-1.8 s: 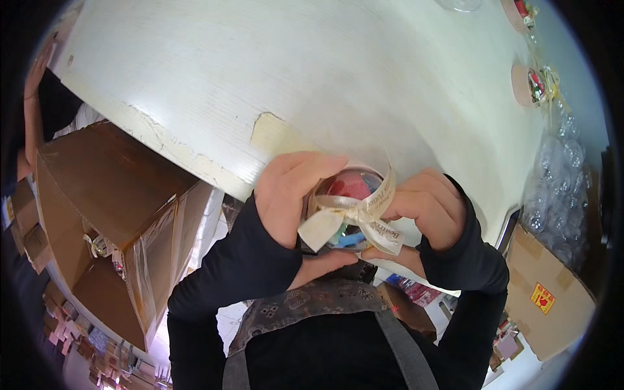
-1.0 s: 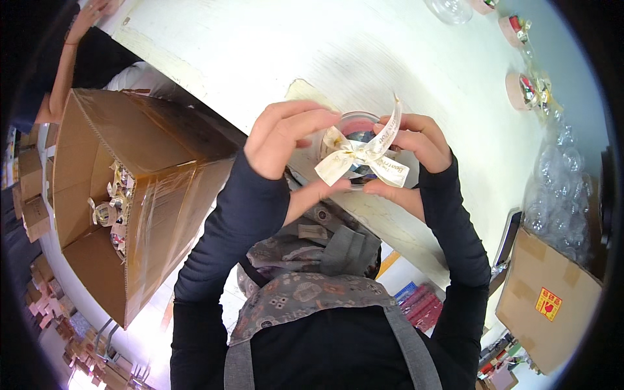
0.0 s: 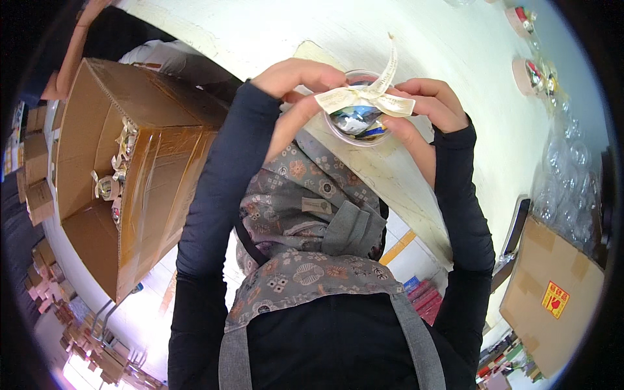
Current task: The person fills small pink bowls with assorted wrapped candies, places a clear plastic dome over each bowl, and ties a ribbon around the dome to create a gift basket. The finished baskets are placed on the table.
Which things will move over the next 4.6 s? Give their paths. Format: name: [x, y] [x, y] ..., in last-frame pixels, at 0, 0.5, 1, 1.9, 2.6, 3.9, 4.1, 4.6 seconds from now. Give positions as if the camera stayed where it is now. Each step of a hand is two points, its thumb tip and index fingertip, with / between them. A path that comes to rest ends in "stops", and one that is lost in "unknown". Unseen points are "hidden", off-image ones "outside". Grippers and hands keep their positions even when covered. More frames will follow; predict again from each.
pink candy basket with dome and cream bow: [360, 109] [362, 110] [371, 117] [369, 110] [372, 110] outside stops
pink bowl with red, blue and yellow candies: [521, 21] [521, 21] hidden hidden hidden [527, 15] [517, 12] [451, 19]
clear plastic dome: [468, 10] [468, 10] [468, 10] [468, 10] [468, 10] [468, 10] [468, 10] [444, 103]
left hand: [321, 99]/[338, 77] [293, 83]/[336, 36] [347, 141]/[374, 77] [359, 145]/[367, 62] [360, 156]/[366, 65] [391, 19]/outside [388, 18]/outside [414, 40]/outside
right hand: [383, 124]/[392, 100] [384, 122]/[390, 95] [385, 139]/[396, 95] [378, 144]/[393, 92] [372, 152]/[394, 73] [501, 3]/[509, 12] [496, 9]/[508, 16] [460, 58]/[456, 55]

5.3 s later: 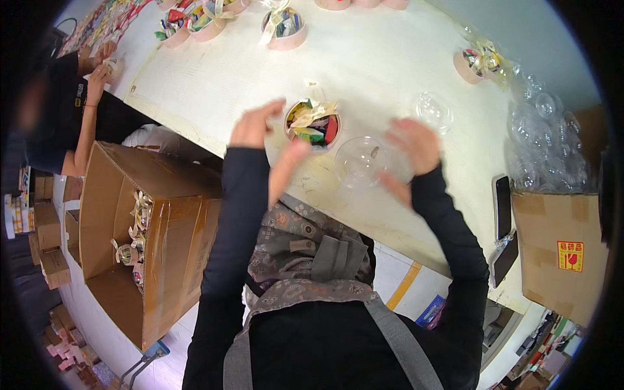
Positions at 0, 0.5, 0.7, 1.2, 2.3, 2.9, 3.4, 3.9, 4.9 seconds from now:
pink bowl with red, blue and yellow candies: [312, 124] [313, 143] [314, 151] [316, 148] [315, 147] [314, 143] [323, 159] [315, 166] [305, 162]
clear plastic dome: [365, 162] [392, 100] stops
left hand: [309, 147]/[277, 103] [303, 125]/[291, 129] [295, 133]/[285, 138] [306, 169]/[306, 141] [302, 172]/[318, 151] [298, 168]/[309, 158] [296, 157]/[305, 148] [305, 163]/[286, 159] [293, 153]/[295, 138]
right hand: [378, 170]/[385, 136] [319, 191]/[337, 131] [312, 186]/[323, 125] [329, 171]/[341, 116] [334, 152]/[337, 100] [335, 199]/[351, 201] [343, 170]/[320, 129] [328, 188]/[313, 155] [321, 138]/[308, 130]

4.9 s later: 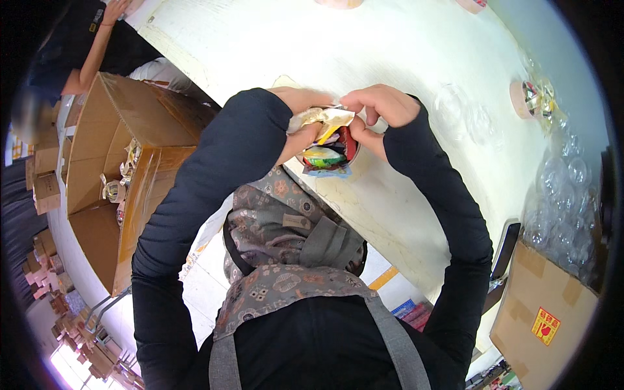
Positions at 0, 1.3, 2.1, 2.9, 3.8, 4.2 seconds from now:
pink bowl with red, blue and yellow candies: [328, 142] [322, 143] [335, 128] [346, 132] [329, 140] [306, 137]
clear plastic dome: [479, 122] [479, 122] [474, 192] [436, 201] [332, 140] [307, 137]
left hand: [316, 128]/[323, 110] [287, 133]/[280, 135] [304, 102]/[306, 108] [312, 109]/[312, 110] [312, 108]/[308, 99] [289, 158]/[298, 105]
right hand: [353, 119]/[341, 106] [314, 178]/[325, 146] [481, 188]/[482, 193] [399, 226]/[455, 190] [312, 153]/[322, 118] [300, 171]/[307, 84]

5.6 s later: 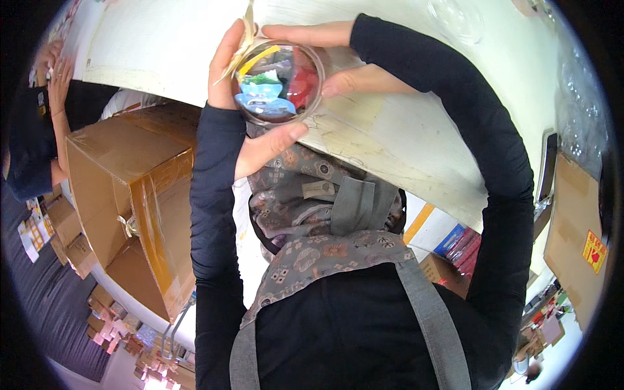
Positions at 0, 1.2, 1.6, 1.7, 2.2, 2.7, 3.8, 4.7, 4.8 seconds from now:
pink bowl with red, blue and yellow candies: [278, 84] [268, 93] [284, 85] [284, 84] outside outside hidden hidden hidden
clear plastic dome: [278, 82] [265, 92] [282, 85] [281, 85] outside outside hidden hidden hidden
left hand: [301, 127]/[237, 33] [305, 124]/[188, 59] [312, 124]/[238, 63] [317, 131]/[226, 61] [339, 37]/outside outside outside [217, 4]/outside [205, 1]/outside
right hand: [317, 94]/[256, 40] [321, 107]/[305, 63] [329, 114]/[302, 48] [329, 115]/[303, 44] [350, 25]/outside outside outside outside outside

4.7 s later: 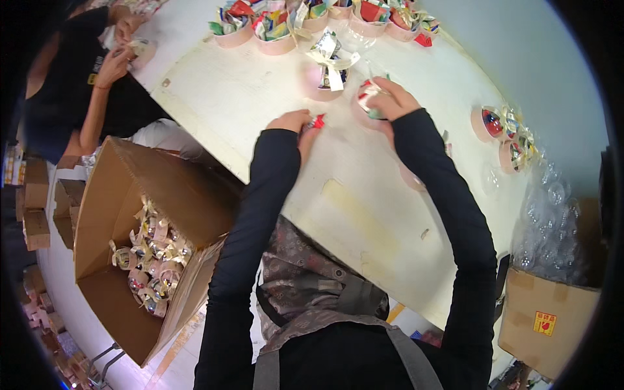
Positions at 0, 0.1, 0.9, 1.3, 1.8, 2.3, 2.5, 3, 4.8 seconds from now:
pink bowl with green and pink candies: [415, 174] [415, 174] [415, 174] [415, 174] [415, 174] [415, 174] [415, 174] [412, 167] [386, 238]
pink candy bowl with cream bow: [375, 101] [372, 102] [387, 113] stops
pink candy bowl with cream bow: [325, 76] [325, 76] [324, 76] [327, 80] [331, 91] [318, 115] [328, 105] [323, 117] [323, 117]
red wrapped candy: [317, 122] [310, 117] [342, 59] [333, 54] hidden hidden hidden hidden hidden
left hand: [313, 131]/[309, 115] [308, 123]/[303, 110] [306, 89]/[318, 75] [312, 93]/[316, 80] [315, 90]/[318, 82] [309, 82]/[311, 75] [312, 71]/[312, 57] [361, 142]/[385, 113] [387, 203]/[384, 187]
right hand: [382, 120]/[371, 104] [388, 124]/[375, 110] [350, 55]/[354, 53] [343, 57]/[349, 53] [320, 97]/[321, 89] [316, 102]/[313, 91] [366, 78]/[359, 64] [424, 169]/[418, 142] [390, 247]/[390, 235]

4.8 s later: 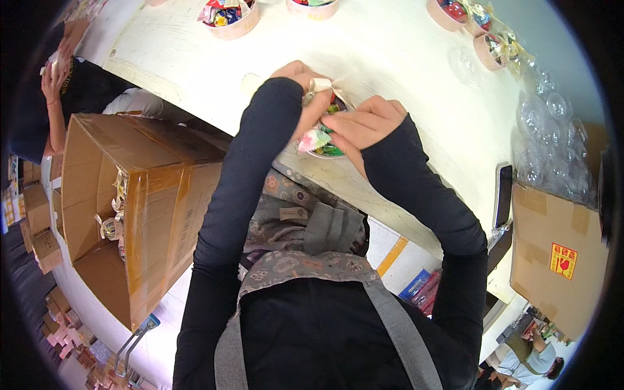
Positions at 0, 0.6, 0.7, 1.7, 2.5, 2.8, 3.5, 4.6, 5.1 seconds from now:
clear plastic dome: [464, 64] [464, 64] [464, 64] [428, 93] [352, 112] [345, 106] [330, 124] [317, 119] [329, 128]
pink bowl with green and pink candies: [327, 127] [326, 114] [325, 113] [330, 109] [332, 105] [328, 105] [328, 119] [308, 116] [320, 124]
left hand: [324, 88]/[320, 74] [311, 89]/[318, 69] [312, 98]/[324, 80] [299, 104]/[312, 82] [316, 122]/[314, 106] [310, 119]/[307, 98] [322, 96]/[308, 90] [299, 103]/[294, 60] [316, 134]/[307, 98]
right hand: [338, 141]/[329, 121] [341, 120]/[348, 107] [342, 126]/[347, 109] [442, 81]/[431, 81] [340, 148]/[361, 89] [339, 136]/[347, 77] [319, 155]/[323, 91] [303, 154]/[308, 83] [324, 155]/[326, 97]

